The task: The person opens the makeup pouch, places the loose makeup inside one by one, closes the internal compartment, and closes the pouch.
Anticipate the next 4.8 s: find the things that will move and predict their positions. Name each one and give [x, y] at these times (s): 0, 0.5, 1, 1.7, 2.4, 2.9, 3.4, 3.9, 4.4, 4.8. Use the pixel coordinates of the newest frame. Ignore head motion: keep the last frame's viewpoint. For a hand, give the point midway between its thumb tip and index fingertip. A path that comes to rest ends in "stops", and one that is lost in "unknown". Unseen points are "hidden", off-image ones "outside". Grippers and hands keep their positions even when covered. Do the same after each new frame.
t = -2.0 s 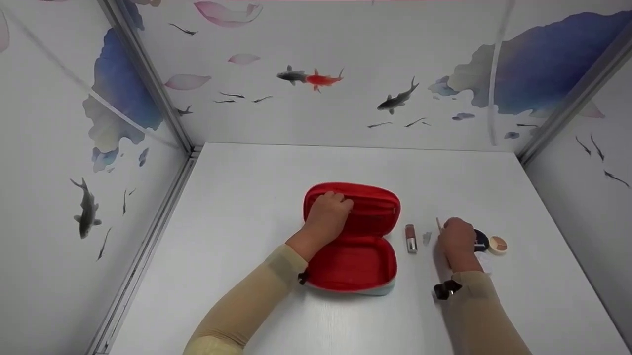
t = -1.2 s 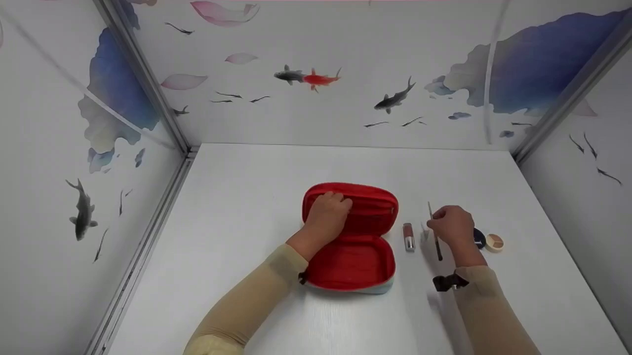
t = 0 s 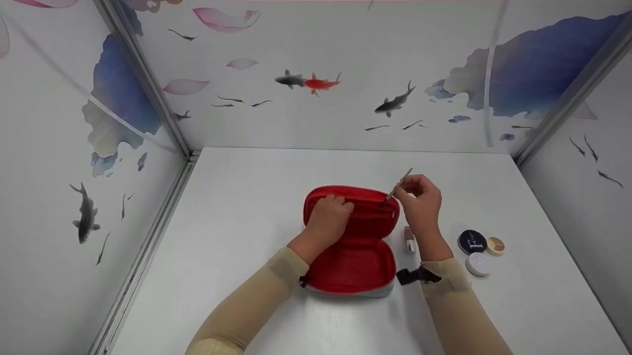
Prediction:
thin makeup brush: [397, 185] [380, 198] [366, 204] [361, 224] stops
lip gloss tube with silver cap: [410, 240] [410, 240] hidden hidden [409, 241] [409, 237] [409, 237] [408, 239] [404, 234] [377, 240]
left hand: [356, 212] [356, 211] [356, 212] [353, 211] [351, 204] [342, 206] [316, 232] [312, 260] [315, 251] [319, 249]
right hand: [403, 186] [384, 196] [373, 208] [378, 206] [415, 225] [413, 232] [413, 233] [413, 237] [409, 238] [379, 244]

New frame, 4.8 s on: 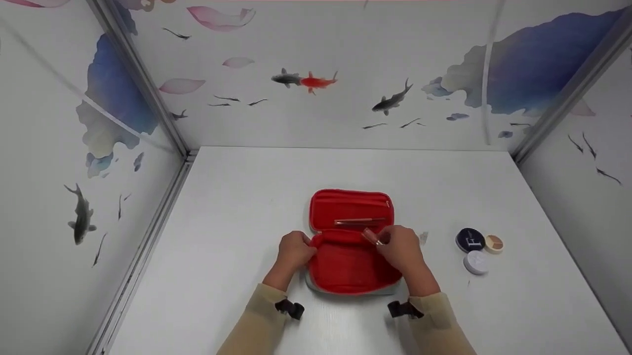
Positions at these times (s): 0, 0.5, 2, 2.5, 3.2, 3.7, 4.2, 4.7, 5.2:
lip gloss tube with silver cap: [374, 239] [349, 261] [337, 281] stops
right hand: [377, 242] [348, 263] [342, 277] [364, 252] [426, 232] [451, 238] [470, 247] [474, 253] [472, 257]

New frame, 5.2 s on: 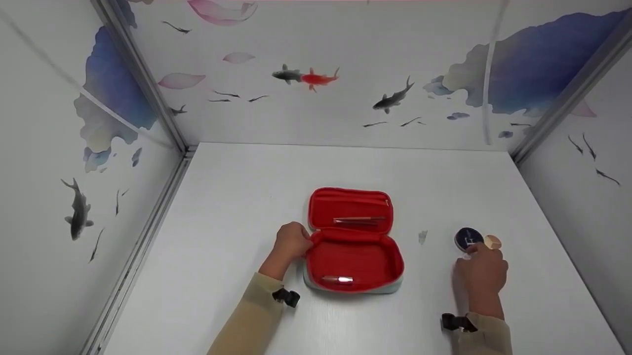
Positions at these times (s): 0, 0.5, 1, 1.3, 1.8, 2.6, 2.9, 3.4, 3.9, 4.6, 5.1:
small white round jar: [475, 258] [472, 256] [455, 241] [437, 231] [414, 226] [367, 234] [356, 239] [350, 248] stops
right hand: [470, 257] [468, 251] [450, 238] [431, 228] [408, 223] [362, 234] [351, 241] [349, 251] [348, 252] [357, 250] [402, 233]

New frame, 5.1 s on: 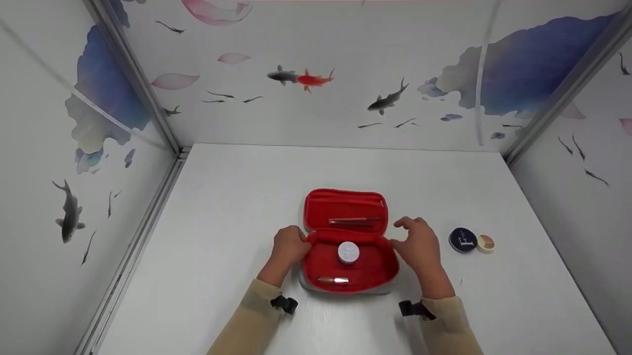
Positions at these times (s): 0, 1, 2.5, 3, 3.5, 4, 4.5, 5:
navy round compact: [463, 240] [463, 240] [456, 240] [448, 242] [441, 242] [426, 233] [400, 224] [372, 222]
right hand: [397, 233] [452, 228] [454, 240] [444, 243] [436, 243] [421, 233] [396, 222] [368, 223]

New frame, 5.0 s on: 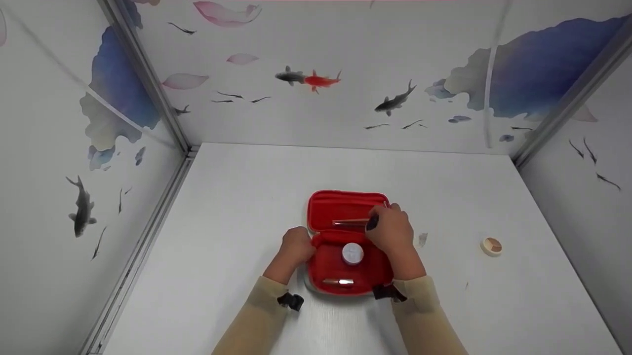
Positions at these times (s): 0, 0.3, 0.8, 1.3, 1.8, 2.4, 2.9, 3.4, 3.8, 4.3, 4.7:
navy round compact: [377, 223] [362, 227] [341, 236] [330, 243] [328, 246] [327, 252] stops
right hand: [374, 224] [359, 227] [336, 240] [327, 247] [325, 248] [323, 253] [322, 252] [333, 249] [356, 242] [395, 230] [412, 232]

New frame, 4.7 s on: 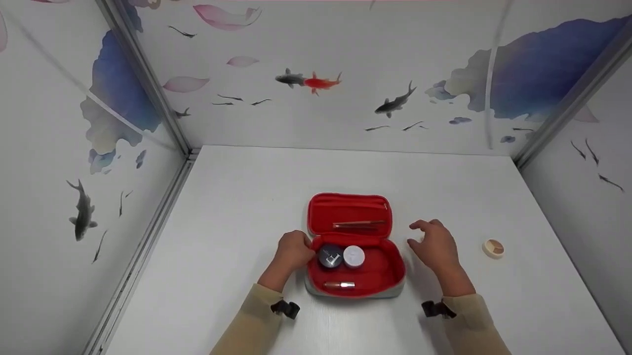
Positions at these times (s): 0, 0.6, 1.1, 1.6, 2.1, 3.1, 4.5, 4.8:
small beige concealer pot: [494, 248] [494, 248] [492, 248] [491, 247] [490, 247] [461, 247] [387, 247] [377, 253]
right hand: [413, 234] [438, 230] [467, 229] [486, 239] [486, 244] [458, 245] [385, 247] [376, 252]

